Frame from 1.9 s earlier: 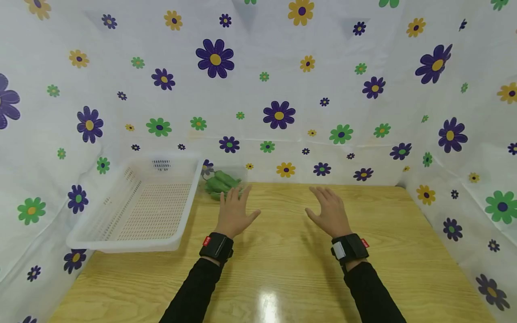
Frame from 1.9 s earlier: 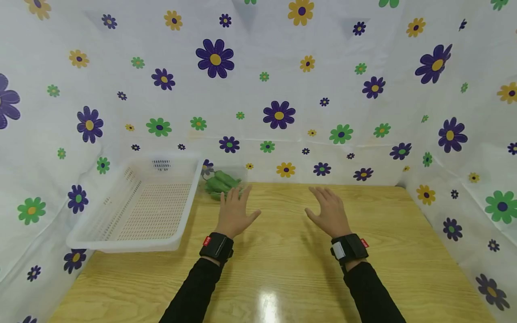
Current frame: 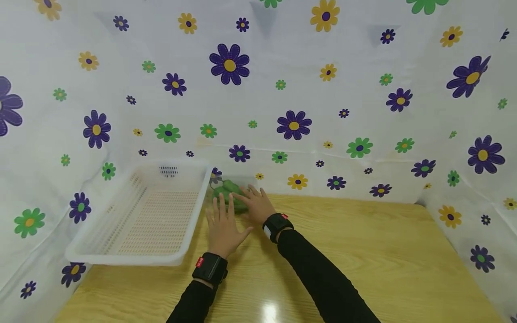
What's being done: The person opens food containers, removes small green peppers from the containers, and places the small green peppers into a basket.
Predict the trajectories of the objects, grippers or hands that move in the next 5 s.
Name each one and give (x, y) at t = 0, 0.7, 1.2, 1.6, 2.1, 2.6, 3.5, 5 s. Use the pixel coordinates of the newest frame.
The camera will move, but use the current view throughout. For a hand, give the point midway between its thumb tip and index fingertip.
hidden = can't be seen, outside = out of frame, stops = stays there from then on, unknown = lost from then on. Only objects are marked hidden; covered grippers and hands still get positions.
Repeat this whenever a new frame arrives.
clear plastic clamshell container: (233, 194) (261, 202) (289, 217) (305, 231) (312, 240) stops
left hand: (236, 208) (246, 205) (267, 219) (280, 233) (280, 247) (271, 250) (266, 250) (273, 246)
right hand: (231, 202) (266, 207) (296, 226) (312, 243) (314, 253) (279, 254) (273, 251) (271, 250)

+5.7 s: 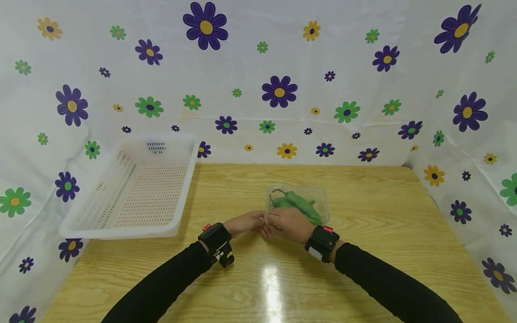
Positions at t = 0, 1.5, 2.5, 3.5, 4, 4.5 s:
right hand: (261, 221) (261, 223) (261, 222) (264, 218) (279, 211) (279, 208)

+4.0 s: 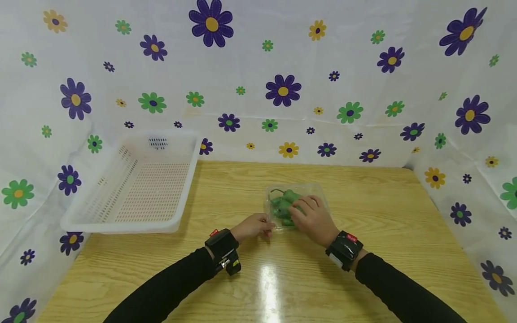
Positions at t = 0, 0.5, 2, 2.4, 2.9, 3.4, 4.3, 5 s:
clear plastic clamshell container: (296, 206) (295, 206) (290, 199) stops
left hand: (264, 223) (264, 224) (272, 217) (266, 214) (269, 212) (269, 210) (271, 211) (271, 217)
right hand: (280, 210) (281, 206) (295, 216) (294, 214) (289, 212) (284, 203) (291, 203) (292, 203)

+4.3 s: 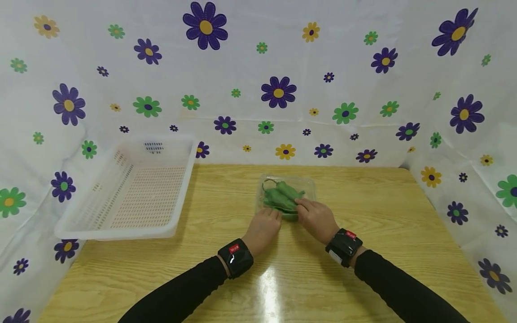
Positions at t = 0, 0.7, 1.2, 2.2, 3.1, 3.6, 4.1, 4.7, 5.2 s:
clear plastic clamshell container: (287, 199) (286, 200) (285, 202) (286, 206) (281, 222) stops
small green pepper: (282, 201) (282, 201) (282, 201) (282, 201) (282, 201) (286, 237) stops
left hand: (268, 213) (268, 219) (267, 222) (261, 225) (262, 242) (275, 232) (276, 232) (276, 235) (277, 237)
right hand: (288, 205) (289, 205) (292, 178) (295, 227) (292, 245) stops

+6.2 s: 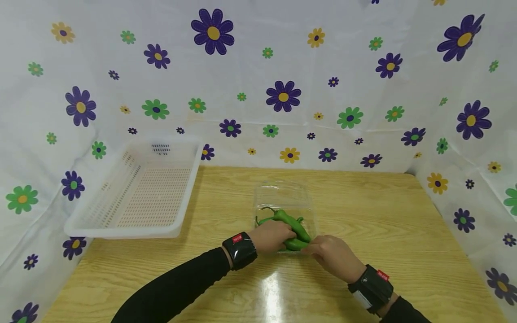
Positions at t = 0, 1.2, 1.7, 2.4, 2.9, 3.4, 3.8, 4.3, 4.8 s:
small green pepper: (290, 241) (281, 224) (243, 178) (175, 161) (163, 172) (163, 189) (167, 200) (169, 207) (168, 207)
left hand: (279, 240) (271, 224) (237, 184) (176, 166) (162, 177) (160, 192) (162, 201) (163, 206) (166, 208)

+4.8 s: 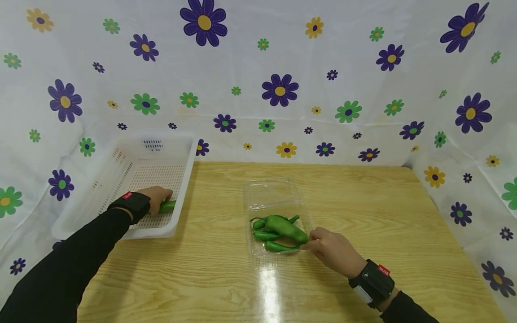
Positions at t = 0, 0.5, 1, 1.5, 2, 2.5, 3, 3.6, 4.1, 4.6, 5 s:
small green pepper: (285, 227) (285, 227) (285, 227) (285, 227) (285, 227) (288, 230) (291, 232) (293, 232) (294, 233) (294, 225) (291, 217)
left hand: (161, 207) (163, 209) (159, 197) (181, 189) (238, 200) (279, 224) (285, 229) (285, 230) (285, 226) (283, 223) (277, 215)

